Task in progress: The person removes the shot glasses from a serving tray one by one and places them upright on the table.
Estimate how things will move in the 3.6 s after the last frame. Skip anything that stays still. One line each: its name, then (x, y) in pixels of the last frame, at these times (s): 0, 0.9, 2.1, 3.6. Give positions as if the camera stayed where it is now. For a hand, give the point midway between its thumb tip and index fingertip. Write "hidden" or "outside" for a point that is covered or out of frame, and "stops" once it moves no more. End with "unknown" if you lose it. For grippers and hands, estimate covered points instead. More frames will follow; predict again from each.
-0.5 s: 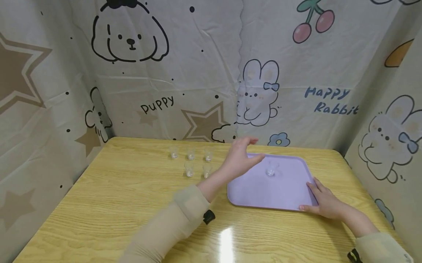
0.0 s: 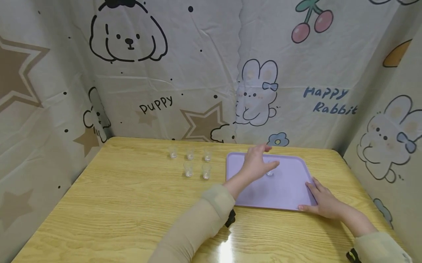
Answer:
clear shot glass: (270, 169) (270, 168) (258, 157) (166, 154)
left hand: (273, 154) (272, 163) (260, 151) (171, 148)

